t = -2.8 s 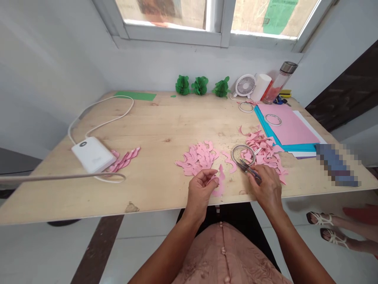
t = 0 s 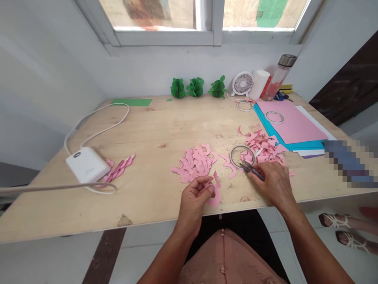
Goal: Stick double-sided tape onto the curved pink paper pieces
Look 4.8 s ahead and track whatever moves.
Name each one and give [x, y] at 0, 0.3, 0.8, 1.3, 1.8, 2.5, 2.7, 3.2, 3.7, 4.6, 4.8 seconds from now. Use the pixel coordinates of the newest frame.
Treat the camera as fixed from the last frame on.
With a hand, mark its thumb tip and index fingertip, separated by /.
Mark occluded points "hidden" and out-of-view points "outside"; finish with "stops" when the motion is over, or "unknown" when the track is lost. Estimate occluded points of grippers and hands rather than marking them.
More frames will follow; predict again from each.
blue-handled thread snips: [254, 170] [255, 172] [269, 154] [258, 153] [257, 153] [262, 165] [262, 168] [266, 165] [257, 158] [254, 175] [249, 184]
white double-sided tape roll: [242, 157] [242, 157] [242, 157] [242, 157] [243, 164] [237, 166] [236, 169] [233, 177] [233, 181] [227, 184] [227, 185]
curved pink paper piece: [216, 190] [217, 187] [222, 185] [218, 188] [228, 175] [236, 179] [233, 182] [223, 191] [224, 193] [206, 195] [206, 196]
left hand: [216, 187]/[212, 179] [217, 183]/[216, 175] [225, 186]/[229, 174] [227, 179]/[226, 177] [243, 181]/[239, 181] [248, 183]/[247, 173] [245, 183]/[244, 178] [243, 194]/[237, 184] [239, 198]/[236, 187] [228, 200]/[233, 185] [226, 201]/[231, 187]
right hand: [250, 172]/[255, 171] [253, 172]/[255, 174] [261, 156]/[261, 157] [251, 156]/[257, 159] [254, 157]/[256, 158] [244, 167]/[249, 163] [243, 171]/[248, 165] [250, 166]/[248, 161] [241, 164]/[245, 169] [256, 166]/[240, 170] [251, 173]/[234, 184]

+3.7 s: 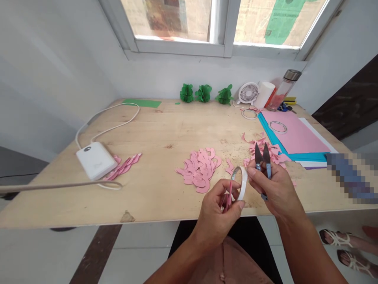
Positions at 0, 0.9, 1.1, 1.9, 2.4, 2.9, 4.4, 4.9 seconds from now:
blue-handled thread snips: [263, 163] [259, 180] [253, 189] [247, 188] [244, 195] [243, 192] [251, 204] [249, 204]
white double-sided tape roll: [239, 184] [233, 187] [232, 187] [231, 193] [225, 200] [227, 201] stops
curved pink paper piece: [228, 196] [212, 197] [211, 197] [212, 200] [208, 206] [210, 208] [213, 206] [214, 206]
left hand: [243, 202]/[240, 191] [233, 203]/[237, 189] [231, 203]/[235, 190] [229, 206]/[232, 194] [224, 210]/[228, 200] [227, 214]/[231, 203] [227, 213]/[232, 204] [226, 213]/[231, 216]
right hand: [247, 169]/[250, 174] [261, 172]/[244, 175] [255, 179]/[238, 189] [247, 186]/[235, 197] [246, 194]/[235, 201] [245, 194]/[234, 203] [250, 192]/[240, 206] [248, 193]/[239, 204]

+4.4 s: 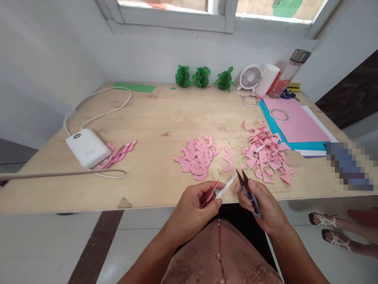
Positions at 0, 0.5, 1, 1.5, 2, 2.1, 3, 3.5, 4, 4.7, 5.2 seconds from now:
blue-handled thread snips: [248, 192] [247, 192] [246, 193] [247, 191] [246, 192] [246, 191] [245, 194] [244, 190] [240, 184] [240, 183] [240, 181]
left hand: [224, 200]/[230, 192] [223, 201]/[228, 203] [224, 201]/[230, 199] [223, 199]/[229, 190] [223, 199]/[229, 189] [224, 198]/[229, 189] [223, 200]/[231, 192] [224, 202]/[232, 193] [225, 201]/[231, 193] [225, 201]/[231, 199] [224, 201]/[230, 198]
right hand: [248, 181]/[237, 194] [246, 181]/[236, 192] [246, 182]/[234, 192] [246, 180]/[235, 190] [245, 180]/[233, 191] [245, 180]/[233, 190] [244, 182]/[233, 193] [243, 184]/[232, 193] stops

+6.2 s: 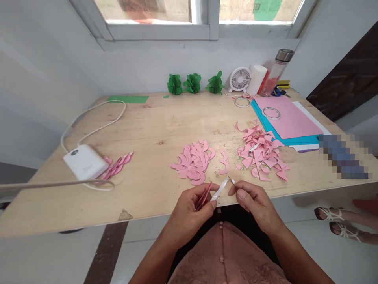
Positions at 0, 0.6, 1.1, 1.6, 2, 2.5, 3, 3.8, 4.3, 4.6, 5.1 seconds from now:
blue-handled thread snips: [236, 186] [235, 185] [241, 194] stops
curved pink paper piece: [203, 198] [206, 196] [207, 193] [207, 194] [206, 194] [205, 193] [205, 193] [204, 192] stops

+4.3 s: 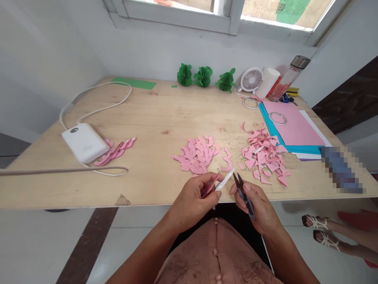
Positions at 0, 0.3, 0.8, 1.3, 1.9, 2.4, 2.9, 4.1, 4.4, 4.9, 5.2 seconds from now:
blue-handled thread snips: [243, 194] [243, 193] [242, 193] [242, 193] [238, 183] stops

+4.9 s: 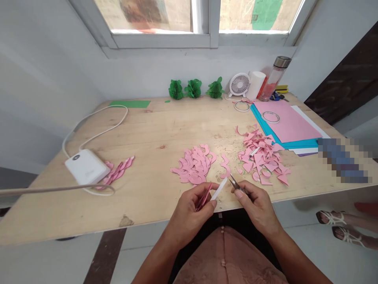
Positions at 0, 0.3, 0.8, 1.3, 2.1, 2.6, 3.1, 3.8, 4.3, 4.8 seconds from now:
blue-handled thread snips: [237, 186] [235, 188] [235, 189] [234, 191] [234, 191] [234, 190] [233, 188] [238, 186] [244, 194] [241, 181]
right hand: [234, 191]/[230, 196] [234, 193]/[230, 201] [233, 194]/[230, 201] [232, 196]/[229, 204] [233, 195]/[230, 204] [233, 195]/[230, 203] [233, 193]/[230, 205] [235, 191]/[233, 199] [242, 182]/[234, 195] [235, 182]/[229, 187]

